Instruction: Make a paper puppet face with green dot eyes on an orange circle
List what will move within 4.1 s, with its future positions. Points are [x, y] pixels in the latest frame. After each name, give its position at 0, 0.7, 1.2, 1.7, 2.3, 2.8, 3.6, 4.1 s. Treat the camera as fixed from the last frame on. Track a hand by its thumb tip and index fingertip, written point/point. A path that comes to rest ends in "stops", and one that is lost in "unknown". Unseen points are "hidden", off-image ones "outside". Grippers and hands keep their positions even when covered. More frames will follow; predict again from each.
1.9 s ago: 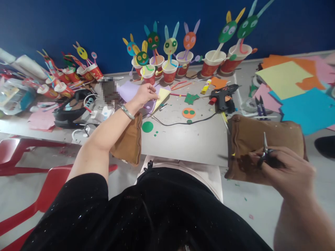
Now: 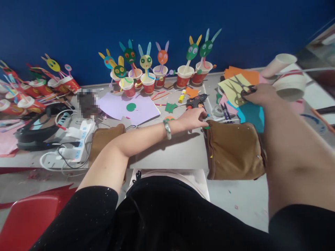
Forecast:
black-handled scissors: [244, 90] [240, 92] [299, 44] [195, 99] [190, 96] [192, 98] [204, 94] [208, 89]
large pale yellow paper sheet: [236, 89] [236, 89] [256, 70] [169, 83] [172, 87] [169, 102] [155, 86] [175, 85]
small green paper cutout: [206, 128] hidden hidden hidden [146, 131] stops
left hand: [204, 126]/[204, 120] [153, 123]/[157, 126] [145, 125]/[151, 125] [178, 105]/[179, 99] [170, 99]/[169, 97] [178, 109]/[175, 108] [157, 99]/[156, 92] [160, 109]/[164, 101]
right hand: [237, 86]/[250, 95] [235, 80]/[249, 92] [265, 72]/[281, 64] [177, 106]/[190, 101] [172, 111]/[183, 107] [173, 110]/[184, 108] [187, 101]/[190, 106] [185, 105]/[197, 105]

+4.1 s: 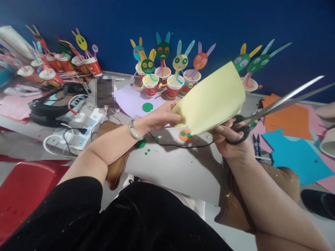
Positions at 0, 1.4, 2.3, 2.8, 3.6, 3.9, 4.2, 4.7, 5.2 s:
black-handled scissors: [254, 117] [241, 121] [201, 132] [197, 131] [196, 130] stops
large pale yellow paper sheet: [212, 101] [194, 103] [182, 88] [193, 101] [193, 105] [193, 106] [193, 106] [194, 109] [191, 104]
left hand: [182, 122]/[189, 113] [203, 133]/[188, 133] [188, 105]/[184, 100] [194, 115]/[186, 109] [194, 117]/[186, 109] [193, 116]/[187, 109] [192, 116]/[187, 109] [193, 119]/[187, 113] [191, 120]/[188, 112]
right hand: [215, 128]/[227, 130] [206, 123]/[219, 131] [192, 144]/[202, 146] [189, 143]/[200, 147] [188, 142]/[202, 146] [188, 142]/[202, 146] [189, 142]/[204, 146] [189, 141]/[204, 146] [189, 137]/[203, 144]

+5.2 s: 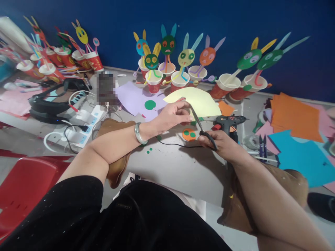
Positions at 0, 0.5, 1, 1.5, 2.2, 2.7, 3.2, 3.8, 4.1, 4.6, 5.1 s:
black-handled scissors: [200, 128] [261, 114] [223, 118] [219, 121] [219, 121] [199, 131] stops
large pale yellow paper sheet: [196, 102] [271, 96] [247, 145] stops
small pale yellow paper piece: hidden [189, 112] [194, 121] [194, 134] [200, 118] [198, 112] [198, 115] stops
left hand: [196, 119]/[192, 110] [192, 115]/[188, 111] [193, 120]/[194, 117] [201, 132]/[195, 126] [205, 122]/[193, 124] [203, 112]/[192, 119] [205, 115]/[191, 122] stops
right hand: [193, 137]/[208, 144] [262, 101]/[240, 123] [201, 125]/[205, 133] [192, 131]/[200, 135] [194, 131]/[202, 137] [184, 143]/[193, 143] [183, 141]/[193, 143] stops

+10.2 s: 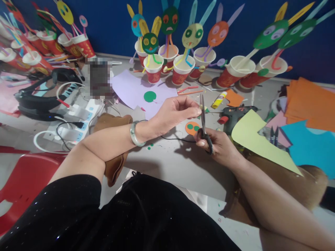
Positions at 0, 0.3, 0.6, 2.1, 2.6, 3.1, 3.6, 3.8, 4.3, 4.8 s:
left hand: [213, 109]/[195, 111] [212, 109]/[195, 111] [209, 109]/[194, 111] [207, 111]/[194, 111] [202, 110]/[194, 111] [207, 111]/[193, 111] [204, 110]/[193, 111] [207, 111]/[193, 110] [204, 111]/[193, 111] [201, 110]/[193, 112]

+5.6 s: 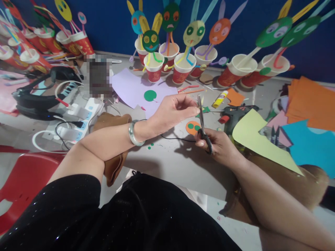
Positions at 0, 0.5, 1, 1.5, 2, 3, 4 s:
black-handled scissors: [202, 126] [202, 126] [203, 126] [202, 126] [201, 125] [213, 126] [227, 117]
small pale yellow paper piece: [201, 104] [201, 104] [201, 104] [200, 105] [200, 105] [196, 105] [200, 127]
left hand: [202, 109]/[194, 110] [201, 109]/[193, 110] [200, 107]/[194, 108] [200, 109]/[193, 110] [198, 110]/[192, 112] [201, 109]/[187, 109] [202, 127]/[197, 127]
right hand: [190, 140]/[199, 143] [190, 140]/[200, 143] [192, 139]/[198, 143] [188, 139]/[199, 142] [188, 138]/[201, 142] [199, 140]/[205, 142] [197, 127]/[206, 128]

